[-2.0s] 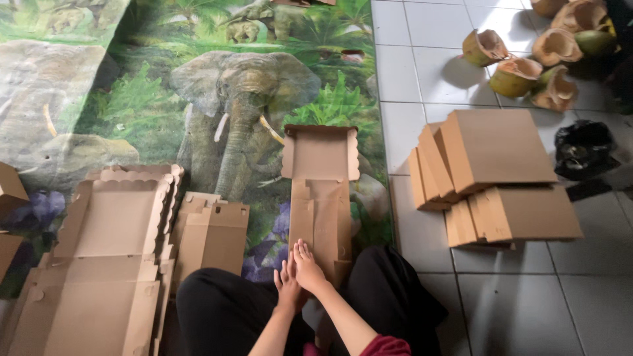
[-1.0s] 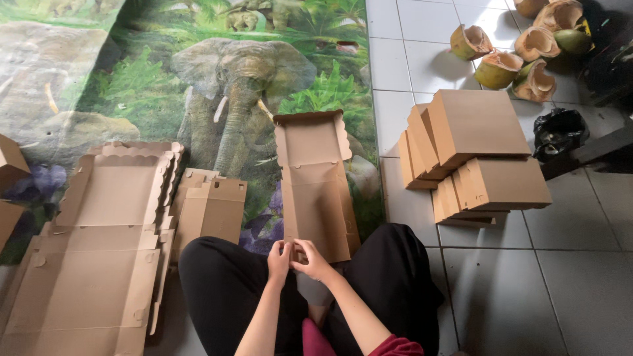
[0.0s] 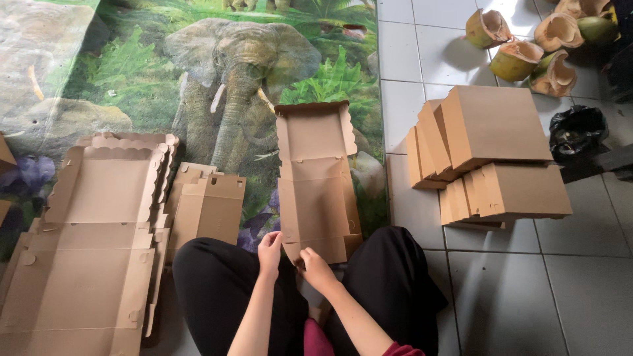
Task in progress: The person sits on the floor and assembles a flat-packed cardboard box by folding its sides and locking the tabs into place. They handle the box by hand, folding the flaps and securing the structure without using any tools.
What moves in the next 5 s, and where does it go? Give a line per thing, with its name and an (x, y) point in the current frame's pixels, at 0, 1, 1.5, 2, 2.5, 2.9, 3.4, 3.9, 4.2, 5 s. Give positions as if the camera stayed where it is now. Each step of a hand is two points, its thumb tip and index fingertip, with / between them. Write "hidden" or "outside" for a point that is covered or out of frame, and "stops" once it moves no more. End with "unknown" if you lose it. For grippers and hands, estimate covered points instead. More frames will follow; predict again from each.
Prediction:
left hand: (282, 234)/(282, 232) (282, 231)/(279, 228) (293, 235)/(289, 230) (293, 233)/(290, 234) (293, 237)/(291, 235) (296, 239)/(295, 235) (298, 239)/(295, 236) (298, 236)/(294, 233) (294, 237)/(292, 236) (281, 227)/(289, 232)
right hand: (299, 269)/(301, 262) (288, 225)/(291, 228) (288, 232)/(294, 228) (295, 231)/(297, 229) (297, 232)/(299, 229) (298, 233)/(299, 229) (300, 233)/(297, 227) (297, 234)/(296, 228) (296, 235)/(294, 229) (287, 225)/(298, 230)

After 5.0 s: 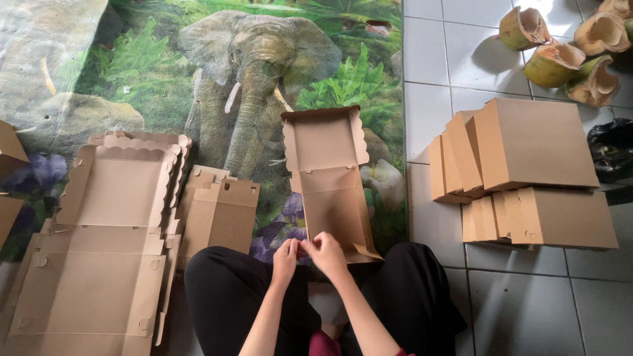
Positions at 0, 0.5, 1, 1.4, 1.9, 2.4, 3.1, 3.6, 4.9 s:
left hand: (296, 240)/(303, 245) (296, 239)/(306, 244) (292, 238)/(294, 236) (296, 240)/(296, 235) (337, 280)/(330, 273) (333, 261)/(329, 264) (337, 260)/(337, 263) (332, 260)/(332, 254) (340, 260)/(338, 256)
right hand: (303, 241)/(313, 244) (312, 249)/(316, 251) (337, 226)/(340, 218) (350, 248)/(365, 239) (342, 265)/(348, 267) (336, 257)/(339, 262) (338, 256)/(340, 259) (333, 257)/(340, 261) (344, 265)/(346, 271)

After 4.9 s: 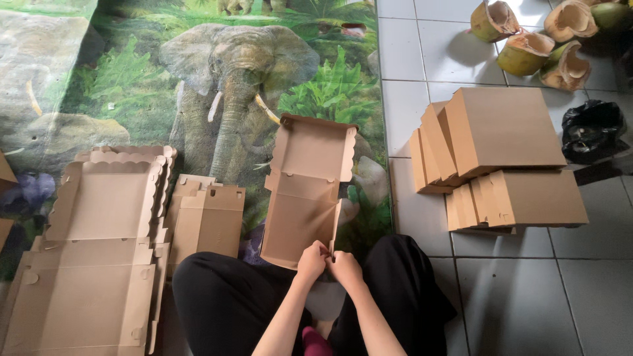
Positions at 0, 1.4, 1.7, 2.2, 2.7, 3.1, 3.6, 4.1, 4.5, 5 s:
left hand: (327, 257)/(325, 253) (266, 252)/(267, 230) (267, 250)/(268, 231) (267, 248)/(269, 230) (268, 248)/(270, 229) (269, 250)/(271, 232) (269, 247)/(271, 232) (270, 247)/(272, 232) (278, 253)/(276, 226) (283, 218)/(280, 215)
right hand: (329, 260)/(332, 266) (334, 254)/(338, 265) (334, 254)/(338, 265) (334, 261)/(337, 268) (335, 257)/(337, 267) (334, 255)/(338, 262) (333, 249)/(335, 263) (335, 253)/(339, 264) (341, 244)/(349, 241) (331, 249)/(328, 243)

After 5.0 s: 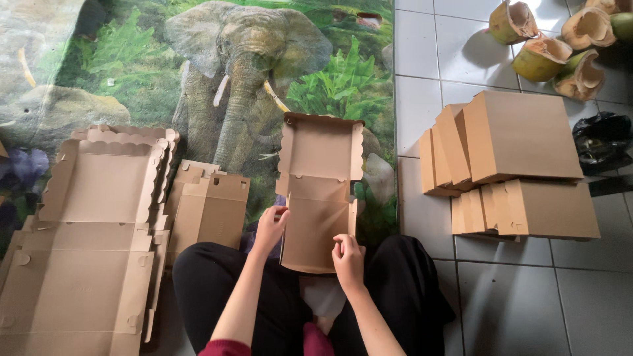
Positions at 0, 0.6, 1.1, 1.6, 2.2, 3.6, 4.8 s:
brown cardboard box with scalloped lid: (319, 194) (322, 195) (325, 198) (322, 206) stops
left hand: (290, 212)/(287, 209) (279, 217)/(282, 211) (285, 213)/(289, 210) (279, 212)/(283, 215) (283, 212)/(280, 218) (281, 208)/(279, 208) (265, 211)/(274, 212)
right hand: (338, 247)/(336, 241) (287, 187)/(297, 183) (298, 179)/(300, 177) (293, 208)/(295, 205) (288, 212)/(289, 210) (289, 218)/(288, 216) (283, 213)/(289, 222)

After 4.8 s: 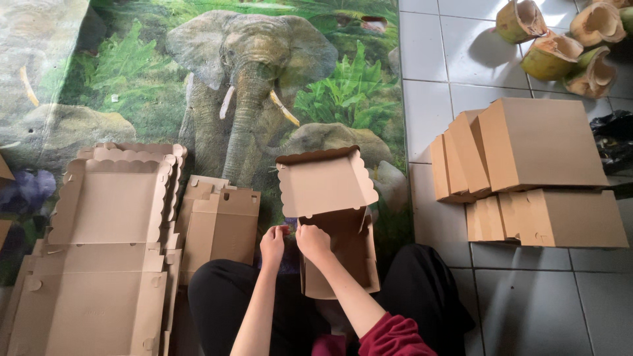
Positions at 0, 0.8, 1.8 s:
left hand: (279, 227)/(288, 227) (294, 240)/(298, 230) (288, 261)/(294, 250)
right hand: (298, 228)/(304, 238) (300, 226)/(301, 230) (365, 214)/(359, 211)

